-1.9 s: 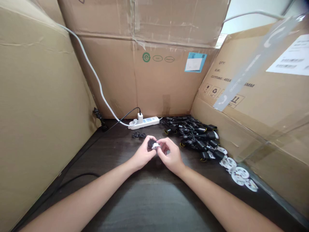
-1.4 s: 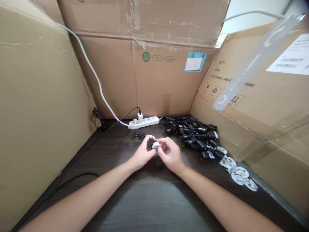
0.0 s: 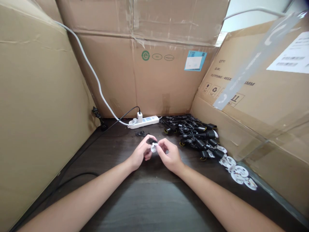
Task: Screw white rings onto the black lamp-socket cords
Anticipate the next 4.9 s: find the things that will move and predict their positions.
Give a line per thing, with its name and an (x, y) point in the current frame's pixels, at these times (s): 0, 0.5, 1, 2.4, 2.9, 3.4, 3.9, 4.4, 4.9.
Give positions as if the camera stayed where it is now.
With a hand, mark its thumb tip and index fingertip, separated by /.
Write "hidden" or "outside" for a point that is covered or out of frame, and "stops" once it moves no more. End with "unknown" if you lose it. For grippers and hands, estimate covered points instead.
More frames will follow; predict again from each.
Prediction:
left hand: (152, 147)/(155, 141) (155, 150)/(156, 142) (157, 150)/(156, 142) (159, 149)/(156, 142) (159, 149)/(157, 143) (160, 149)/(158, 144) (159, 149)/(156, 143) (160, 147)/(156, 143) (159, 146)/(155, 142)
right hand: (157, 146)/(157, 149) (157, 145)/(159, 150) (157, 146)/(159, 150) (158, 143)/(159, 151) (157, 144)/(160, 152) (157, 145)/(161, 153) (158, 145)/(161, 154) (158, 145)/(160, 148) (157, 144)/(159, 149)

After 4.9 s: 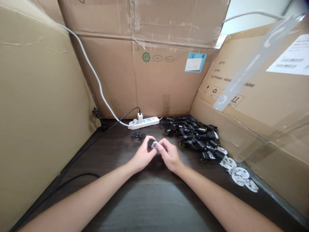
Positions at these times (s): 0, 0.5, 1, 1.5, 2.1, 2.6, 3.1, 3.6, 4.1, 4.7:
right hand: (158, 145)/(159, 151) (157, 144)/(161, 153) (157, 145)/(162, 154) (158, 145)/(158, 157) (157, 146)/(161, 156) (159, 145)/(160, 151) (158, 146)/(160, 151) (158, 145)/(160, 151) (157, 144)/(160, 155) (157, 144)/(159, 149)

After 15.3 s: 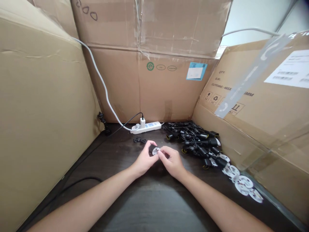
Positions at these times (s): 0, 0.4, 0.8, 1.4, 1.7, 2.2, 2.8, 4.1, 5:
black lamp socket with branched stem: (152, 149) (153, 150) (152, 149) (151, 149) (152, 150) (153, 149) (153, 150) (165, 146) (168, 155)
white plastic ring: (156, 151) (157, 153) (156, 152) (155, 154) (155, 153) (157, 152) (157, 153) (160, 147) (163, 155)
left hand: (162, 153)/(156, 146) (164, 156)/(158, 148) (161, 155)/(157, 148) (157, 146)/(157, 149) (155, 145)/(157, 150) (160, 156)/(158, 149) (160, 157)/(159, 150) (162, 153)/(162, 152) (165, 158)/(166, 159)
right hand: (159, 151)/(158, 157) (159, 152)/(161, 160) (159, 151)/(162, 160) (157, 155)/(161, 163) (158, 154)/(160, 162) (159, 152)/(164, 161) (160, 151)/(163, 160) (161, 147)/(160, 147) (165, 147)/(166, 156)

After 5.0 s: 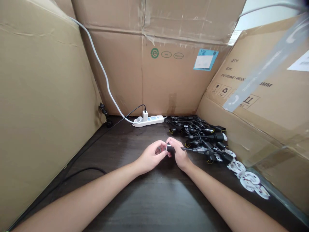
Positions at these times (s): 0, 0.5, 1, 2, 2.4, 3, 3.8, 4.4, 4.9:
white plastic ring: (166, 148) (166, 148) (165, 148) (163, 144) (163, 144) (163, 144) (169, 147) (172, 150) (174, 150)
left hand: (169, 152)/(169, 153) (170, 149)/(169, 152) (168, 149)/(168, 152) (166, 147)/(164, 149) (163, 145)/(161, 148) (162, 145)/(161, 149) (163, 148)/(165, 150) (160, 158)/(170, 152) (160, 158)/(173, 149)
right hand: (169, 140)/(169, 150) (168, 141)/(168, 149) (169, 140)/(168, 147) (164, 142)/(164, 149) (161, 148)/(163, 148) (160, 149)/(163, 148) (169, 142)/(169, 149) (171, 141)/(172, 152) (173, 142)/(175, 153)

